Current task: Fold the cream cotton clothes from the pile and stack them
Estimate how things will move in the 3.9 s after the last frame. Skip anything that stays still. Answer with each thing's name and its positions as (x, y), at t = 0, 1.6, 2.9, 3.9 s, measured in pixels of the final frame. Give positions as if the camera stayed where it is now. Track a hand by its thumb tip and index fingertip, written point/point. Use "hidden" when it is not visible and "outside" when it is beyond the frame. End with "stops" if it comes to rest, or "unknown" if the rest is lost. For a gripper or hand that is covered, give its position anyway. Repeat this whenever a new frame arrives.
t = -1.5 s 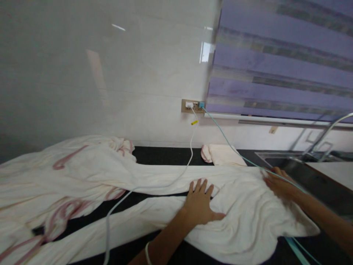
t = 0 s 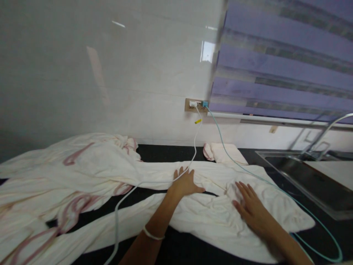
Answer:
cream cotton pants with pink cuffs: (215, 206) (226, 215) (230, 210) (201, 210)
left hand: (207, 191)/(195, 170) (234, 179)/(232, 176) (226, 204)/(221, 198) (194, 174)/(194, 176)
right hand: (236, 203)/(235, 184) (283, 237)/(273, 215) unknown

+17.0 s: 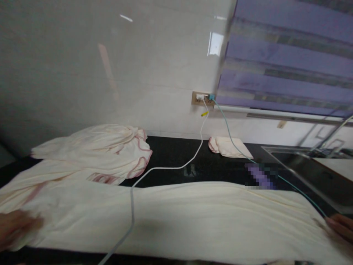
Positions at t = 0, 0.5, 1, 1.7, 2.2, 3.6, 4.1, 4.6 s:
cream cotton pants with pink cuffs: hidden (180, 215) (177, 216) (172, 210) (156, 211) (164, 206) (166, 202) (168, 201)

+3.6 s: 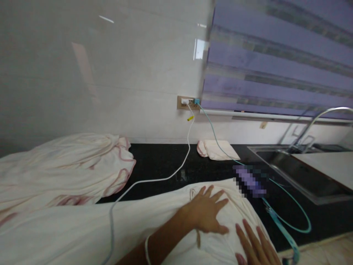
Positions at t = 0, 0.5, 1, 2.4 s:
cream cotton pants with pink cuffs: (149, 225) (151, 219) (153, 218) (135, 225)
left hand: (231, 238)/(228, 201) (248, 188)/(244, 189) (229, 178)/(228, 175) (208, 227)/(204, 197)
right hand: (238, 253)/(234, 228) (258, 222)/(259, 216) (255, 224)/(257, 227) (255, 215)/(255, 214)

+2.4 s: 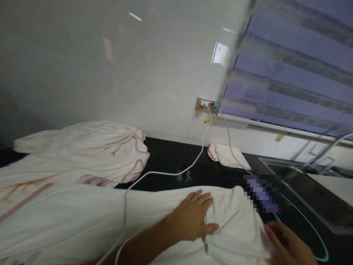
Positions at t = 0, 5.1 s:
cream cotton pants with pink cuffs: (146, 215) (195, 229)
right hand: (267, 230)/(266, 229) (241, 208)/(236, 211)

